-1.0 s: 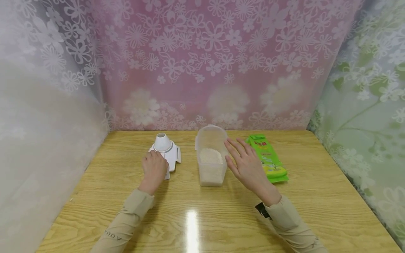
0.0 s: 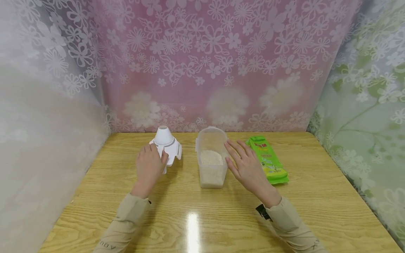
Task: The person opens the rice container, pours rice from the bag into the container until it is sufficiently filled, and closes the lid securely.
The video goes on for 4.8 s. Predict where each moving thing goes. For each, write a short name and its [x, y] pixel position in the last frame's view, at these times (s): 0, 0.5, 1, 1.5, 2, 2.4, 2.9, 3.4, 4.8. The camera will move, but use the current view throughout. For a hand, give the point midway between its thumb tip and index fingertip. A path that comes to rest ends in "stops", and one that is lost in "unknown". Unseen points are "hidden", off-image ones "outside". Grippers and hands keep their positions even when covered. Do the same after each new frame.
white container lid with cone-shaped cup: [165, 148] [168, 139] [190, 137] [207, 139] [214, 142] stops
left hand: [163, 152] [166, 147] [185, 143] [202, 144] [214, 147] [219, 150] [216, 148] [201, 141] [201, 143]

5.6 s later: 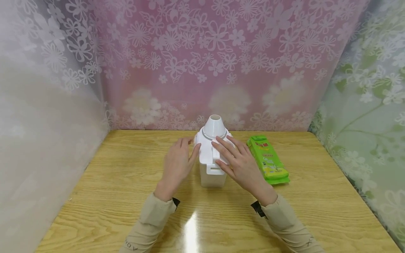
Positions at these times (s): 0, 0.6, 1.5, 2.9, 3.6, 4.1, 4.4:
left hand: [201, 144] [203, 153] [202, 152] [203, 152] [211, 146] [224, 149] [224, 150]
right hand: [219, 152] [219, 152] [218, 153] [219, 153] [228, 147] [235, 147] [236, 149]

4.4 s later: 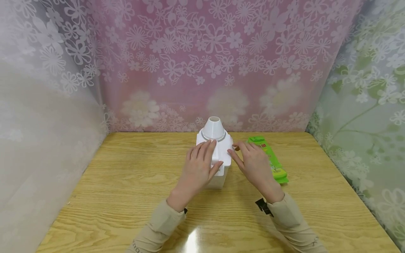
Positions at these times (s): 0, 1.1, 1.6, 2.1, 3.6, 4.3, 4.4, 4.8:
clear plastic rice container: [216, 181] [216, 181] [216, 181] [216, 181] [214, 180] [215, 172] stops
left hand: [223, 151] [223, 151] [223, 151] [223, 151] [220, 152] [209, 147] [208, 146] [204, 144]
right hand: [235, 150] [235, 153] [234, 155] [233, 153] [230, 128] [243, 135] [244, 136] [244, 143]

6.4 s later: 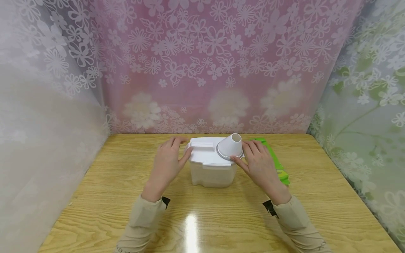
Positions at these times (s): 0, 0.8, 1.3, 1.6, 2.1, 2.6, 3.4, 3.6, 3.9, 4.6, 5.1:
left hand: [194, 145] [195, 155] [195, 157] [195, 157] [196, 156] [199, 149] [219, 149] [220, 150] [220, 149] [219, 153] [204, 155]
right hand: [241, 151] [240, 151] [240, 151] [240, 151] [241, 151] [248, 157] [245, 160] [245, 160] [244, 160] [243, 155] [238, 160]

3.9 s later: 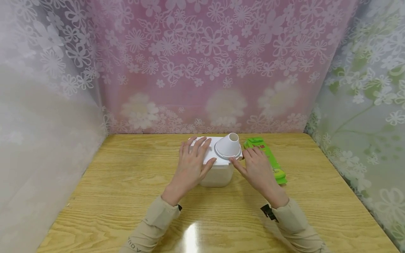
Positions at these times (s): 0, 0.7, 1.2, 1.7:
white container lid with cone-shaped cup: [214, 150] [214, 151] [214, 150] [214, 141]
clear plastic rice container: [215, 176] [215, 176] [211, 175] [211, 164]
left hand: [218, 149] [217, 153] [202, 155] [203, 146]
right hand: [241, 159] [240, 154] [236, 159] [235, 151]

